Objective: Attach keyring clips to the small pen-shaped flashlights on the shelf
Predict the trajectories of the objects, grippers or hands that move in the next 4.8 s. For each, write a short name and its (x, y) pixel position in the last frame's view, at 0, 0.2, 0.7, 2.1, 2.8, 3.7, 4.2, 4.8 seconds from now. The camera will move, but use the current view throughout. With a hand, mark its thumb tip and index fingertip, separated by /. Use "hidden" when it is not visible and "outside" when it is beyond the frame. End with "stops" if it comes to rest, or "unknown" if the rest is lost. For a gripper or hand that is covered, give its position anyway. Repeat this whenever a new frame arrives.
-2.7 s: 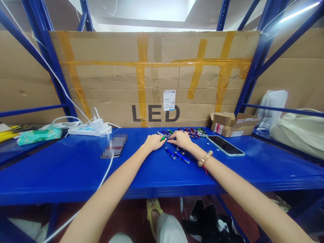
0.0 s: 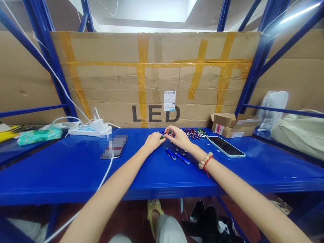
right hand: (167, 135)/(165, 133) (172, 136)/(169, 133) (172, 139)/(170, 135) (168, 137)/(173, 139) (168, 142)/(169, 138) (170, 130)/(167, 130) (167, 138)/(163, 136) (167, 137)/(164, 135)

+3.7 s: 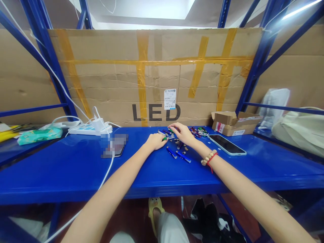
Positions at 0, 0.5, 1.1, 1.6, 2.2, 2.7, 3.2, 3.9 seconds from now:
right hand: (171, 128)/(168, 129) (167, 137)/(164, 134) (168, 135)/(164, 134) (168, 138)/(165, 136) (167, 137)/(164, 135) (167, 134)/(165, 132) (167, 133)/(164, 130) (166, 135)/(160, 132)

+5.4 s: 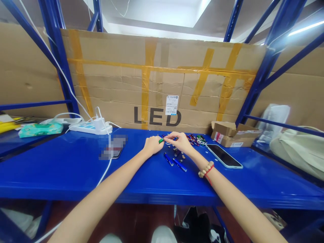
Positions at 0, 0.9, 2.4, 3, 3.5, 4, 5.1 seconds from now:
green pen-shaped flashlight: (161, 140) (160, 143) hidden (163, 132) (161, 132) hidden (164, 139)
right hand: (165, 139)/(164, 139) (159, 138)/(162, 141) (183, 144)/(182, 144) (174, 135)/(173, 133) (174, 133)/(172, 132) (172, 140)/(170, 139) (173, 133)/(170, 137)

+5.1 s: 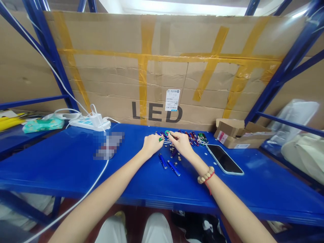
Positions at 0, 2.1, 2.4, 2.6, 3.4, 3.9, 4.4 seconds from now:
keyring clip with green end cap: (168, 134) (166, 135) (165, 140) stops
right hand: (169, 135)/(167, 137) (167, 136)/(164, 138) (165, 142)/(164, 143) (165, 144)/(167, 147) (167, 136)/(168, 143) (166, 141)/(168, 149) (166, 138)/(166, 145)

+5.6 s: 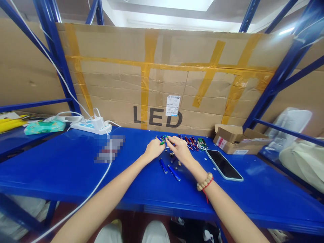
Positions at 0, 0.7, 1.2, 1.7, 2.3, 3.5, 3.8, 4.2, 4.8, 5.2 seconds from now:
green pen-shaped flashlight: (163, 142) (165, 145) (198, 136) hidden hidden hidden hidden hidden hidden hidden
blue pen-shaped flashlight: (163, 165) (163, 165) (163, 165) (163, 165) (163, 165) (163, 145) stops
keyring clip with green end cap: (167, 140) (172, 146) hidden hidden hidden hidden hidden hidden hidden hidden
left hand: (164, 143)/(164, 147) (161, 146)/(161, 148) (158, 140)/(155, 139) (160, 143)/(159, 144) (169, 169)/(173, 160) (169, 149)/(168, 148) (171, 150)/(167, 149) (171, 151)/(167, 152) (167, 149)/(166, 149) (167, 148)/(165, 148)
right hand: (167, 140)/(165, 143) (163, 146)/(160, 142) (194, 133)/(192, 134) (193, 141)/(191, 139) (182, 144)/(182, 144) (178, 156)/(178, 155) (177, 156)/(177, 156) (175, 154)/(177, 155) (175, 154)/(179, 156) (174, 154)/(179, 156)

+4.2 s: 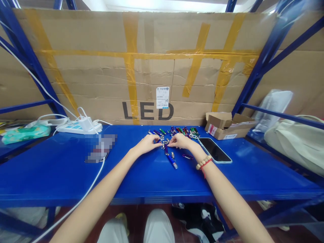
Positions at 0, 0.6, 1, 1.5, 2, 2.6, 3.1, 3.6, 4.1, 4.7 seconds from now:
right hand: (168, 146)/(170, 146) (168, 146)/(172, 147) (167, 146)/(172, 148) (167, 147)/(171, 148) (171, 147)/(169, 147) (172, 146)/(169, 144) (163, 135)/(162, 134) (160, 137)/(160, 137) stops

